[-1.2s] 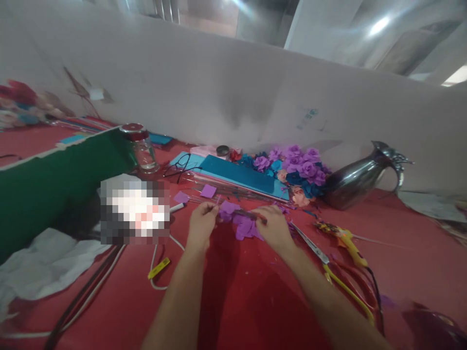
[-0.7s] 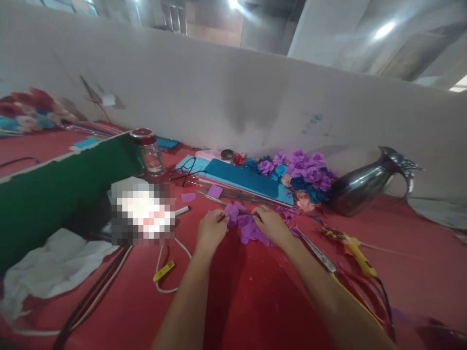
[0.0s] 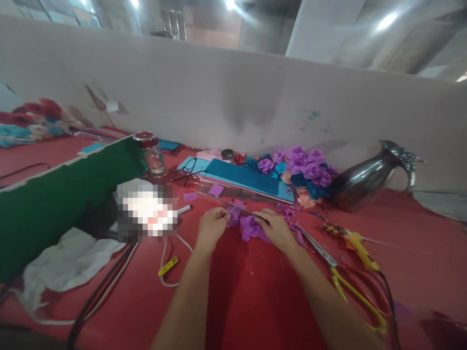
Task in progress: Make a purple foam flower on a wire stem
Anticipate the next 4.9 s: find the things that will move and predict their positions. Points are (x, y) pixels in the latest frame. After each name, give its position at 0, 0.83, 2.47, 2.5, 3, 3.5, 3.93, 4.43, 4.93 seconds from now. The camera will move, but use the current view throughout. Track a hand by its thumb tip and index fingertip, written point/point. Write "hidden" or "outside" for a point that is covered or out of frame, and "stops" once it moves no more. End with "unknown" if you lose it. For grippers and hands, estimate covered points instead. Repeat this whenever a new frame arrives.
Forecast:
left hand: (228, 215)/(229, 218) (223, 205)/(220, 208) unknown
right hand: (257, 217)/(250, 215) (251, 212)/(247, 216) (272, 247)/(270, 246) (273, 246)/(272, 245) (288, 235)/(286, 232) (287, 234)/(283, 233) (282, 237)/(284, 231) (264, 229)/(263, 230) (275, 225)/(278, 230)

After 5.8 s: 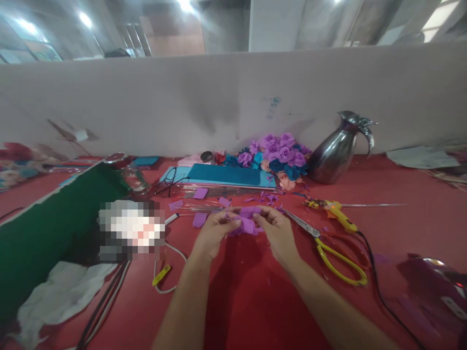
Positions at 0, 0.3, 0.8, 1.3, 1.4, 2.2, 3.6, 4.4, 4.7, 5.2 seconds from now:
bundle of dark wire stems: (230, 210) (230, 210) (224, 211) (220, 211) (220, 212) (222, 210) (219, 216) (233, 215) stops
left hand: (243, 223)/(239, 222) (243, 218)/(240, 218) (237, 218)/(235, 216) (186, 212)/(181, 216) (189, 214)/(186, 217) (211, 219)/(214, 215) (188, 219)/(191, 218) (231, 224)/(236, 223) (237, 233)/(241, 227) (237, 227)/(241, 221)
right hand: (255, 216)/(254, 211) (252, 219)/(248, 217) (248, 220)/(246, 221) (236, 215)/(233, 213) (237, 214)/(234, 214) (241, 207)/(237, 207) (251, 218)/(245, 219) (259, 235)/(258, 241) (262, 232)/(260, 236) (261, 232)/(257, 231)

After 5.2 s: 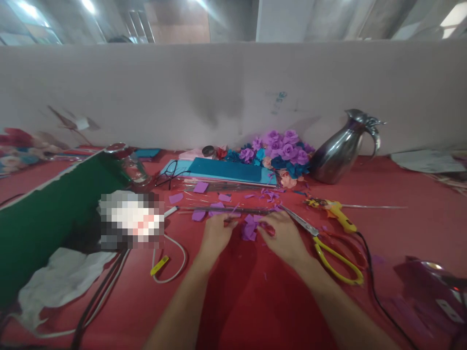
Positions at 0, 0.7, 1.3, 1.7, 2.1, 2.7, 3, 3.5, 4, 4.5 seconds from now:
purple foam petals on a wire stem: hidden hidden hidden hidden (246, 224) (257, 223) (258, 222) (271, 216) (276, 211) (274, 213)
left hand: (236, 222)/(240, 217) (233, 219)/(235, 216) (234, 217)/(235, 219) (225, 218)/(230, 220) (242, 221)/(239, 225) (257, 224)/(252, 219) (252, 214)/(253, 219) (272, 222)/(267, 215) (273, 215)/(266, 214) (272, 220)/(268, 216)
right hand: (260, 228)/(256, 226) (260, 232)/(252, 234) (247, 242)/(240, 240) (252, 233)/(244, 231) (254, 228)/(248, 221) (258, 221)/(257, 216) (260, 218)/(255, 218) (274, 213)/(268, 216) (279, 209)/(275, 208) (274, 211)/(270, 213)

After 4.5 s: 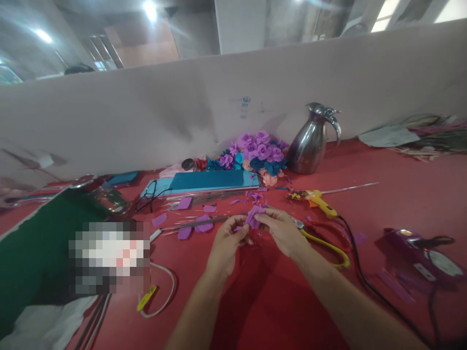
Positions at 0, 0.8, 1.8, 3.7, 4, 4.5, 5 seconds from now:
yellow-handled scissors: (308, 234) (308, 234) (308, 234) hidden (277, 259) (279, 260) (279, 264)
purple foam petals on a wire stem: (254, 218) (255, 218) (238, 222) (236, 224) (236, 225) (234, 224) (232, 223)
left hand: (253, 225)/(250, 221) (252, 225)/(248, 224) (241, 220)/(232, 226) (233, 223)/(223, 229) (233, 223)/(223, 228) (231, 223)/(223, 226) (229, 222)/(220, 226)
right hand: (254, 215)/(251, 218) (251, 217)/(250, 220) (264, 226)/(260, 222) unknown

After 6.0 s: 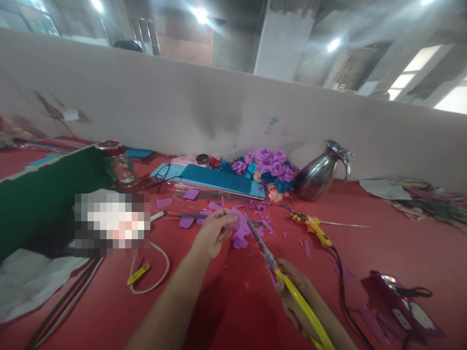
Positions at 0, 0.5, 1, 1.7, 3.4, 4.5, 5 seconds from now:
yellow-handled scissors: (281, 275) (284, 272) (286, 273) (292, 266) (301, 259) stops
yellow hot glue gun: (315, 227) (315, 227) (315, 227) (315, 227) (316, 223) (293, 289) (281, 285)
purple foam petals on a wire stem: (239, 221) (242, 229) (244, 233) (244, 230) (244, 224) (244, 278) (243, 275)
left hand: (238, 217)/(227, 220) (243, 226)/(235, 225) (245, 231)/(236, 228) (246, 226)/(238, 224) (251, 226)/(238, 223) (245, 274)/(240, 278) unknown
right hand: (272, 276)/(266, 269) (281, 280)/(274, 263) (277, 278)/(270, 267) (284, 269)/(284, 260) (316, 231)/(320, 232) (295, 306)/(284, 287) (284, 299)/(275, 287)

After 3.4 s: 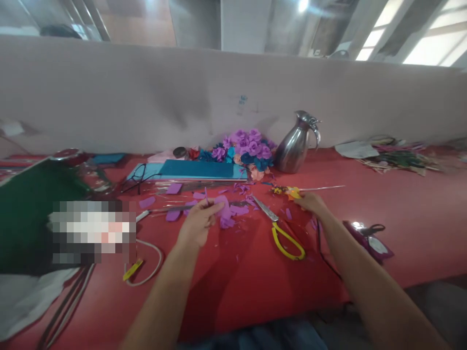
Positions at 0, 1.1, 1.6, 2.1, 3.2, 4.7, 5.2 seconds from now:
yellow hot glue gun: (293, 193) (270, 252) (262, 251) (265, 245) (296, 196) (296, 191) (296, 191)
purple foam petals on a wire stem: (222, 207) (230, 253) (230, 250) (230, 248) (232, 219) (242, 202) (240, 204)
left hand: (227, 207)/(216, 208) (231, 250)/(226, 254) unknown
right hand: (294, 200)/(298, 200) (273, 264)/(266, 252) (265, 261)/(260, 254) (266, 254)/(261, 246) (287, 192)/(288, 197) (246, 196)/(241, 198) (244, 199)/(240, 199)

